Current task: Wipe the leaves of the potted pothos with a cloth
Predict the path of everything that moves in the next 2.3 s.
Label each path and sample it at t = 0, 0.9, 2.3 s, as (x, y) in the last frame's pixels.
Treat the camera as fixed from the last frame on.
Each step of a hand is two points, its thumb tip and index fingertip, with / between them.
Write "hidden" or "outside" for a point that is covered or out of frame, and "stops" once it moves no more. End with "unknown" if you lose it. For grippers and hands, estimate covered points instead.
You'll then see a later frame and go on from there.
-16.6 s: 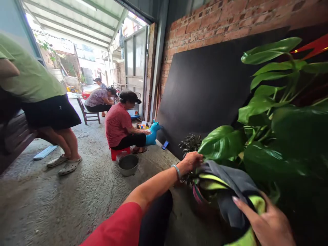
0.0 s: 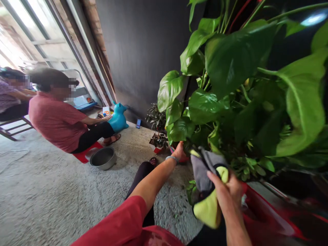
grey and yellow cloth: (208, 186) (251, 140) (211, 155)
left hand: (187, 140)/(192, 141) (179, 152)/(185, 155) (170, 133)/(167, 133)
right hand: (209, 167)/(215, 166) (234, 140)/(252, 139) (205, 148)/(215, 144)

